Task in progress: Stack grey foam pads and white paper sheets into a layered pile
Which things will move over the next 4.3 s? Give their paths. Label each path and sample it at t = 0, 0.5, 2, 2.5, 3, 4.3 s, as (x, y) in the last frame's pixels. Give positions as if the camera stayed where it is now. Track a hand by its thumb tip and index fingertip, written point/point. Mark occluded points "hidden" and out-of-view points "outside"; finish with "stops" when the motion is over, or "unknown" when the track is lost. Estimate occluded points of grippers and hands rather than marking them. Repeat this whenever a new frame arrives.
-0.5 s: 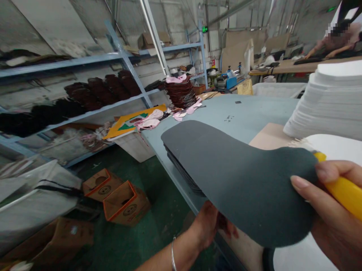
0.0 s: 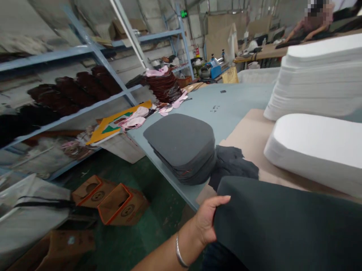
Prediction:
yellow glue brush: hidden outside hidden (353, 113) (299, 99) outside
grey foam pad: (288, 226) outside (339, 258) stops
left hand: (227, 196)/(238, 201) (272, 213)/(268, 213) (261, 194)/(254, 182) (353, 180)/(352, 163) (354, 179)/(347, 164) (353, 175)/(346, 165)

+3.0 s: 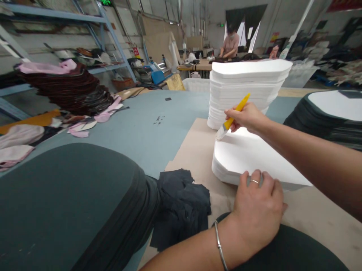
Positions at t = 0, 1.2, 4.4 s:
yellow glue brush: (233, 117) (352, 148) hidden
white paper sheet: (257, 154) (257, 154) (352, 216)
left hand: (287, 201)/(278, 182) (284, 195)/(277, 182) (271, 206)/(255, 213)
right hand: (224, 113)/(227, 118) (338, 152)/(345, 159) unknown

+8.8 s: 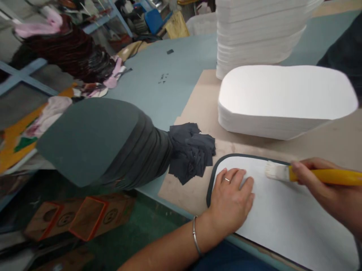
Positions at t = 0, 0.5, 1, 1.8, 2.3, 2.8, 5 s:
yellow glue brush: hidden hidden (279, 208) (322, 187) (301, 165) hidden outside
small dark fabric patch: hidden hidden (172, 178) (279, 187) (277, 172) (271, 183) hidden
grey foam pad: (88, 138) (88, 138) (88, 138) (88, 138) (88, 138) (88, 138) (285, 213)
left hand: (255, 195)/(255, 181) (175, 172)/(176, 169) (179, 178)/(183, 181) (260, 179)/(261, 165) (260, 168)/(262, 154) (189, 179)/(189, 198) (222, 183)/(211, 190)

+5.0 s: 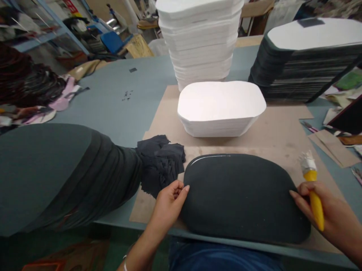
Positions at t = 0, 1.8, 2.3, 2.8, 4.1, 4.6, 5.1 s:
yellow glue brush: (313, 190) outside outside hidden (220, 57) (271, 66) (197, 95)
grey foam pad: (243, 197) (234, 188) stops
right hand: (292, 198)/(301, 197) outside outside unknown

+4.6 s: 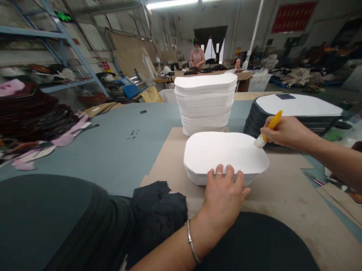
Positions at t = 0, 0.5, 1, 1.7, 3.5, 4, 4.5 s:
yellow glue brush: (269, 129) (210, 157) (303, 141) outside (350, 192) outside outside
white paper sheet: (226, 151) (226, 151) (226, 151) (224, 150) (249, 192) (320, 203) (288, 259)
left hand: (247, 190)/(241, 175) (215, 130)/(215, 149) (228, 156)/(222, 161) (269, 149)/(259, 149) (193, 173)/(195, 181) unknown
right hand: (263, 131)/(266, 136) (204, 164)/(205, 164) (288, 144)/(288, 147) (339, 173)/(330, 167) (318, 196)/(323, 189) (291, 255)/(284, 244) (349, 248)/outside

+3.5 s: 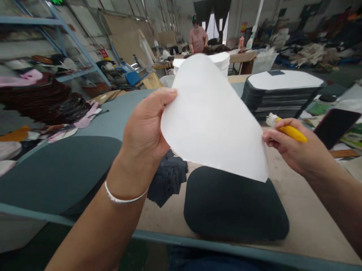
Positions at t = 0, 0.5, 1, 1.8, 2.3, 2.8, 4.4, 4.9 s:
yellow glue brush: (286, 128) (298, 145) (311, 161) (295, 195) (294, 194) (292, 194) hidden hidden
white paper sheet: (214, 120) (265, 135) (237, 160) (235, 200) (237, 199) (235, 201) stops
right hand: (266, 133)/(273, 131) (247, 170)/(246, 169) (286, 167)/(297, 162) (275, 200)/(282, 197) unknown

